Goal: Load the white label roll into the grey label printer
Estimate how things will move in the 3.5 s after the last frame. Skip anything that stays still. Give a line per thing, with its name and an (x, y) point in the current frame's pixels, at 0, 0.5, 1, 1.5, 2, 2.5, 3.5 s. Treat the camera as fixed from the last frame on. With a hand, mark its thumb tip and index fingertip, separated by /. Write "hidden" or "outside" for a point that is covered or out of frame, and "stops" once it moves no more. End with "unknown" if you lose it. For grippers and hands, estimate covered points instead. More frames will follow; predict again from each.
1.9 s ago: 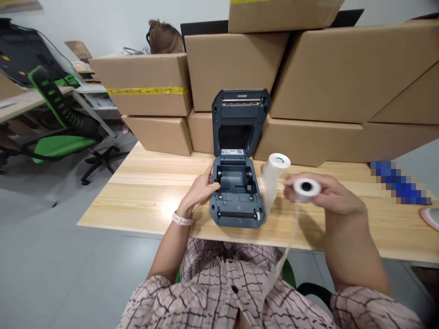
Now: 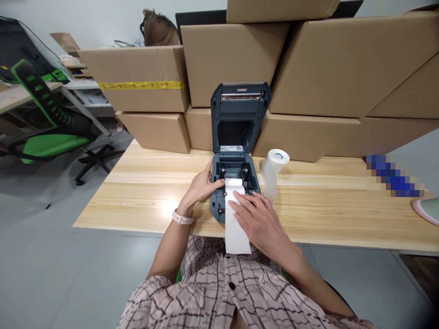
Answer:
grey label printer with hinged lid: (235, 154) (235, 154) (237, 157) (237, 184) (237, 184) (237, 184) (237, 157)
left hand: (225, 180)/(218, 158) (226, 179)/(218, 157) (209, 187)/(199, 170) (232, 199)/(209, 174) (220, 222)/(217, 225) (236, 235)/(226, 254) (226, 179)/(216, 157)
right hand: (236, 213)/(226, 203) (241, 216)/(230, 208) (286, 85)/(260, 85) (263, 217)/(245, 199) (257, 211)/(245, 195) (239, 206)/(238, 196) (255, 101)/(251, 79)

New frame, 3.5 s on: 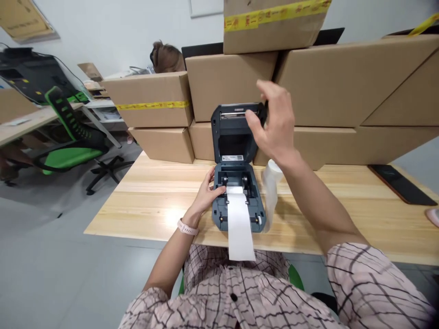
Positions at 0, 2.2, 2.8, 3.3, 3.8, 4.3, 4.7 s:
grey label printer with hinged lid: (237, 166) (235, 164) (235, 164) (235, 164) (235, 164) (237, 165) (238, 191)
large wide white label roll: (272, 172) (247, 169) (234, 185) (235, 184) (235, 184) (235, 184) hidden
left hand: (227, 187)/(218, 166) (221, 188)/(210, 163) (221, 189)/(211, 162) (222, 188)/(214, 163) (227, 195)/(213, 173) (229, 217)/(210, 190) (216, 200)/(202, 179)
right hand: (249, 117)/(245, 98) (249, 183)/(239, 163) (231, 197)/(224, 181) (233, 243)/(226, 214) (239, 248)/(227, 216) (270, 99)/(251, 98) (258, 235)/(249, 201)

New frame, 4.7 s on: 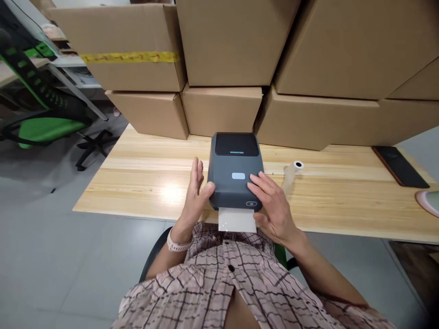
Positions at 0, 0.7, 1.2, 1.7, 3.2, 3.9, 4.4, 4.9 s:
grey label printer with hinged lid: (235, 171) (235, 171) (236, 141) stops
large wide white label roll: hidden hidden hidden hidden (232, 162) (291, 139) (272, 152) (272, 152)
left hand: (211, 181)/(196, 158) (213, 192)/(197, 173) (228, 216)/(220, 231) (208, 202)/(203, 180) (214, 170)/(212, 145) (214, 170)/(215, 144) (213, 171)/(217, 146) unknown
right hand: (255, 217)/(248, 183) (247, 205)/(244, 183) (239, 201)/(235, 184) (256, 205)/(262, 174) (229, 171)/(213, 143) (286, 151)/(284, 105) (299, 150)/(295, 127) (296, 180)/(278, 167)

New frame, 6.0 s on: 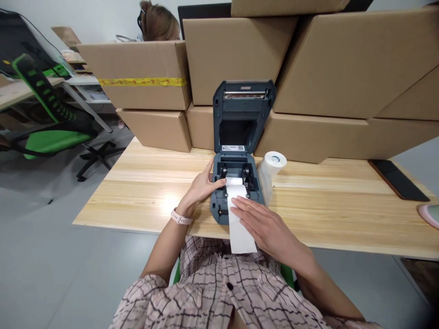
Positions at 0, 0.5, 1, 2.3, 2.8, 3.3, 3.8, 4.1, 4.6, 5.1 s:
grey label printer with hinged lid: (237, 154) (237, 154) (239, 162) (238, 186) (238, 186) (241, 164) (238, 155) stops
small narrow white label roll: (234, 182) (234, 182) (234, 182) (234, 182) (234, 182) (234, 182) (234, 181) (233, 183) (318, 186) (295, 185)
left hand: (229, 179)/(219, 156) (227, 178)/(217, 159) (203, 187)/(195, 170) (242, 234)/(241, 253) (198, 211)/(202, 237) (224, 176)/(216, 156) (226, 181)/(216, 158) (221, 181)/(207, 153) (221, 181)/(210, 154) (222, 180)/(213, 155)
right hand: (242, 220)/(230, 209) (251, 233)/(232, 217) (294, 111)/(264, 103) (259, 213)/(241, 193) (246, 224)/(242, 198) (258, 119)/(262, 71) (236, 175)/(231, 175) (237, 184)/(222, 178) (312, 193)/(311, 182) (301, 180)/(294, 157)

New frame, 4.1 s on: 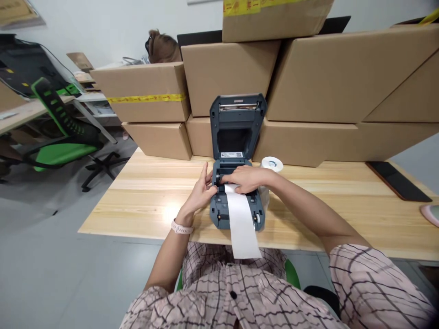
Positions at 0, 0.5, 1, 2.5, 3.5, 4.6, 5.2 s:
grey label printer with hinged lid: (237, 162) (237, 162) (237, 162) (237, 162) (237, 162) (235, 190) (236, 191)
small narrow white label roll: (233, 188) (312, 188) (292, 189) stops
left hand: (220, 187)/(207, 161) (220, 187)/(209, 162) (221, 186)/(212, 162) (219, 186)/(215, 161) (246, 222)/(249, 205) (227, 205)/(206, 179) (220, 229)/(210, 213)
right hand: (236, 190)/(222, 184) (307, 196)/(306, 186) (298, 184)/(291, 162) (242, 230)/(229, 213) (247, 256)/(238, 233) (254, 233)/(244, 205) (248, 232)/(242, 203)

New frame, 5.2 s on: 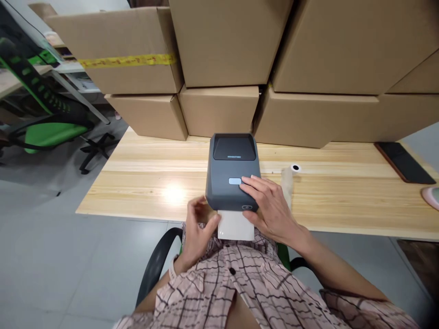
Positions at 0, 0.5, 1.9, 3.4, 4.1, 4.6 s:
grey label printer with hinged lid: (233, 172) (233, 172) (236, 164) (234, 140) stops
large wide white label roll: hidden hidden hidden (288, 136) (269, 147) (269, 147)
small narrow white label roll: (294, 170) (294, 170) (294, 170) (294, 170) (294, 170) (332, 167)
left hand: (216, 209)/(206, 194) (217, 212)/(215, 226) (193, 182)/(204, 153) (213, 169)/(215, 145) stops
right hand: (244, 213)/(239, 184) (239, 203)/(232, 183) (270, 202)/(267, 146) (282, 157)/(273, 95) (304, 154)/(299, 135) (326, 179)/(308, 162)

